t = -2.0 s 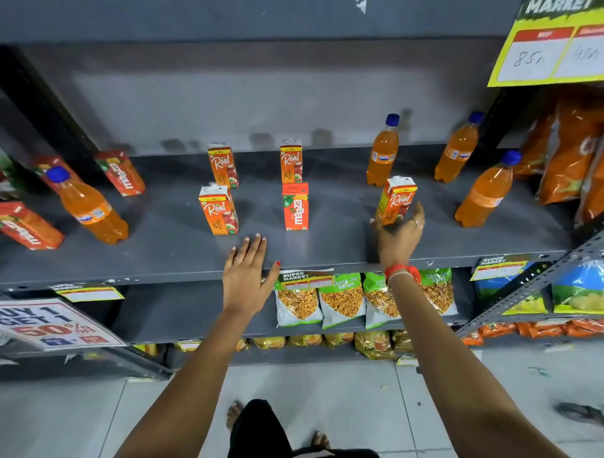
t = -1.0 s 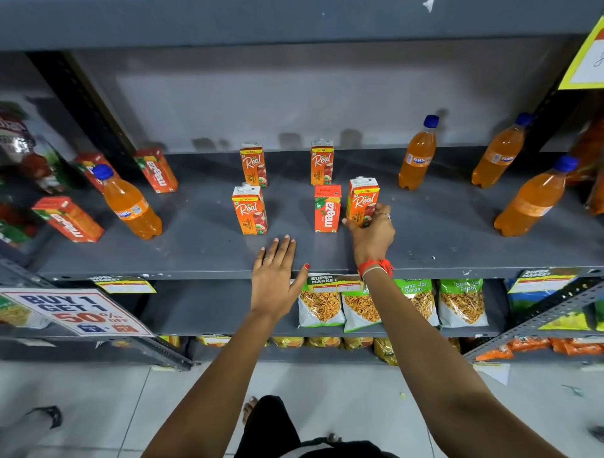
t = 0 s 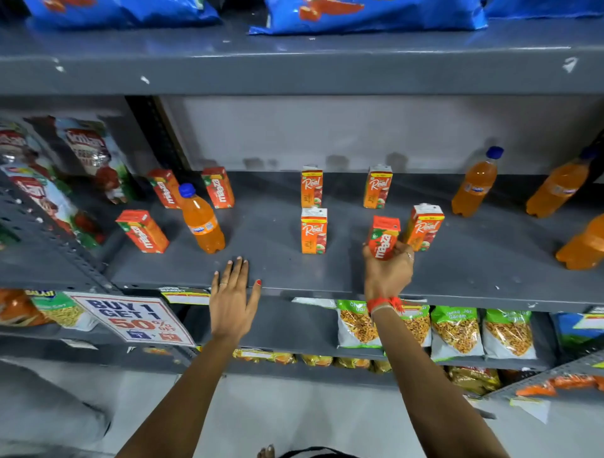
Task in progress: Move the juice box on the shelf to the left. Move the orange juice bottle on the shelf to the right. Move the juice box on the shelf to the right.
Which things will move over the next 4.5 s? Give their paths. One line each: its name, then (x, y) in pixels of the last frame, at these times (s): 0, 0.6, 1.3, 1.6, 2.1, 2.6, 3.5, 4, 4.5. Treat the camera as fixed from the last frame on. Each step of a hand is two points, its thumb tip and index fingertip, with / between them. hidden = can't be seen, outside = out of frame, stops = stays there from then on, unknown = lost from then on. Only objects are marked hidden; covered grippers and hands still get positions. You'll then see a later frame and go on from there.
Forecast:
orange Real juice carton: (424, 227) (424, 227) (424, 227) (424, 227) (424, 227) (424, 227) (424, 227) (420, 228) (388, 233)
red-orange Maaza juice carton: (383, 237) (248, 229) (242, 222) stops
orange Fanta bottle with blue cap: (201, 221) (201, 221) (201, 221) (200, 218) (266, 247) (457, 241) (508, 228) stops
left hand: (258, 281)/(244, 264) (188, 274)/(181, 259) (187, 274)/(180, 257) (186, 274)/(180, 258) (210, 282)/(203, 266) (344, 280)/(330, 264) stops
right hand: (366, 243)/(389, 242) (231, 237)/(252, 236) (202, 250)/(224, 237) (185, 235)/(210, 219) (251, 268)/(274, 250) (433, 257)/(459, 253) (490, 245)/(536, 231) (419, 243)/(426, 220) (386, 244)/(392, 225)

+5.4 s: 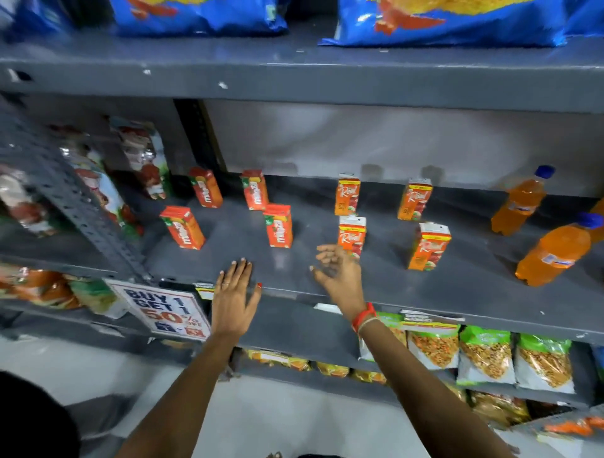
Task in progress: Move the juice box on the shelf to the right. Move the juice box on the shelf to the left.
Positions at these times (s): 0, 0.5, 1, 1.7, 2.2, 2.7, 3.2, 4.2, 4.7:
red-orange Maaza juice carton: (278, 226) (279, 226) (244, 231) stops
left hand: (258, 284)/(248, 267) (216, 274)/(211, 258) (214, 273)/(210, 255) (227, 233)/(240, 229) (231, 233)/(242, 231) (161, 239)/(168, 231) (161, 225)/(187, 226) (197, 274)/(207, 262) (320, 242)/(324, 232)
right hand: (312, 270)/(317, 251) (279, 239)/(285, 222) (242, 243)/(251, 225) (253, 226)/(253, 225) (256, 223)/(248, 225) (204, 250)/(206, 238) (195, 250)/(195, 230) (299, 284)/(292, 269) (380, 268)/(377, 249)

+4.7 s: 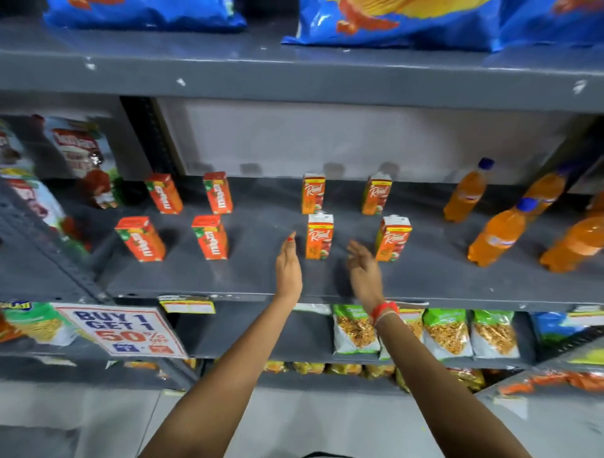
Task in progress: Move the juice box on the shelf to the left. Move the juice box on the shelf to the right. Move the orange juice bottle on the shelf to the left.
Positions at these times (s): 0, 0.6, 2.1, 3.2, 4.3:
left hand: (291, 241)/(295, 231) (298, 238)/(307, 235) (369, 238)/(373, 236) (294, 241)/(309, 239) (368, 241)/(375, 242)
right hand: (352, 262)/(347, 244) (336, 251)/(328, 238) (400, 245)/(397, 238) (337, 264)/(331, 242) (408, 261)/(399, 244)

